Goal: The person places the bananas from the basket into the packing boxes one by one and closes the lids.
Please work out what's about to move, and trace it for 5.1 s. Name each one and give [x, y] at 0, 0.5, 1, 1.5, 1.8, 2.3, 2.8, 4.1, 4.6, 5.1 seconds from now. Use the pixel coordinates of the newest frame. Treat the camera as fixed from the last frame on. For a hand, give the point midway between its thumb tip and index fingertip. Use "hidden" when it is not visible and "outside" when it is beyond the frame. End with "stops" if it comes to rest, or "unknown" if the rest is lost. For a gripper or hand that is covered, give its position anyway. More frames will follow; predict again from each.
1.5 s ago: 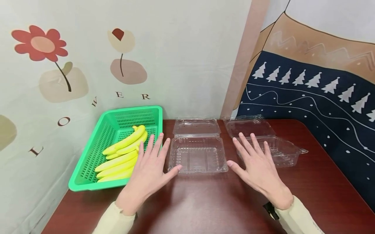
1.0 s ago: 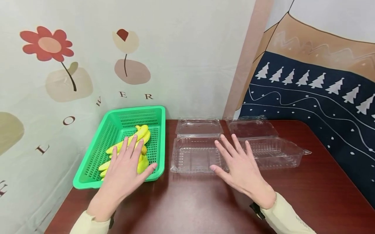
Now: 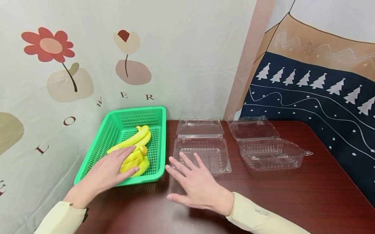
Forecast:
bunch of three yellow bananas: [131, 163] [131, 163] [131, 163] [133, 163] [132, 164] [132, 163] [131, 156] [153, 146] [182, 148] [203, 153]
left hand: [131, 158] [131, 159] [131, 161] [131, 166] [131, 166] [130, 167] [127, 163] [146, 152] [171, 153] [193, 160]

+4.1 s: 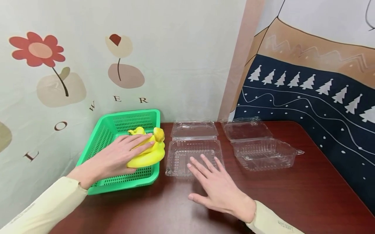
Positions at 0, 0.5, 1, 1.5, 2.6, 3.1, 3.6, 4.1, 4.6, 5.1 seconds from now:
bunch of three yellow bananas: [144, 151] [171, 151] [193, 156] [198, 154] [199, 158] [200, 160] [199, 160] [199, 158] [197, 159] [196, 162]
left hand: [140, 156] [165, 157] [188, 162] [193, 160] [195, 161] [194, 163] [192, 165] [190, 161] [190, 158] [192, 157]
right hand: [183, 181] [204, 178] [213, 181] stops

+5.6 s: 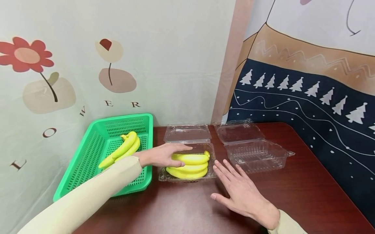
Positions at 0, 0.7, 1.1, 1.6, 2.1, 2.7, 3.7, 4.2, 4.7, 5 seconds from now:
clear plastic clamshell box: [187, 155] [187, 155] [187, 155] [187, 155] [187, 155] [193, 155] [205, 156] stops
left hand: [183, 157] [173, 137] [167, 129] [160, 121] [165, 127] [170, 136] [165, 134] stops
right hand: [208, 181] [203, 157] [199, 138] [197, 131] [205, 137] [211, 146] [221, 141] [221, 138] stops

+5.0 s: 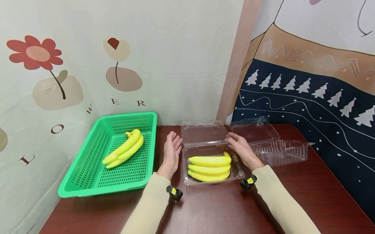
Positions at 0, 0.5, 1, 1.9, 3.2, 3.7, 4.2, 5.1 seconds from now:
clear plastic clamshell box: [208, 155] [209, 153] [209, 151] [210, 152] [209, 154] [209, 156] [209, 160] [210, 163]
left hand: [168, 133] [167, 132] [168, 131] [175, 131] [171, 130] [169, 132] [172, 136] [177, 149]
right hand: [223, 137] [225, 136] [226, 135] [229, 132] [230, 137] [234, 134] [237, 137] [236, 149]

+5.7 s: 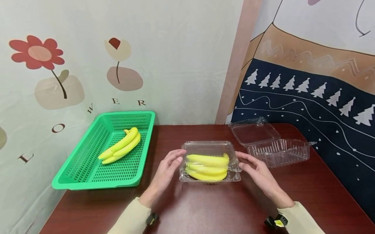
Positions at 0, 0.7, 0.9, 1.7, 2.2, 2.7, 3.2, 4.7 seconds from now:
left hand: [179, 155] [181, 162] [182, 165] [181, 168] stops
right hand: [232, 159] [231, 163] [231, 163] [230, 166] stops

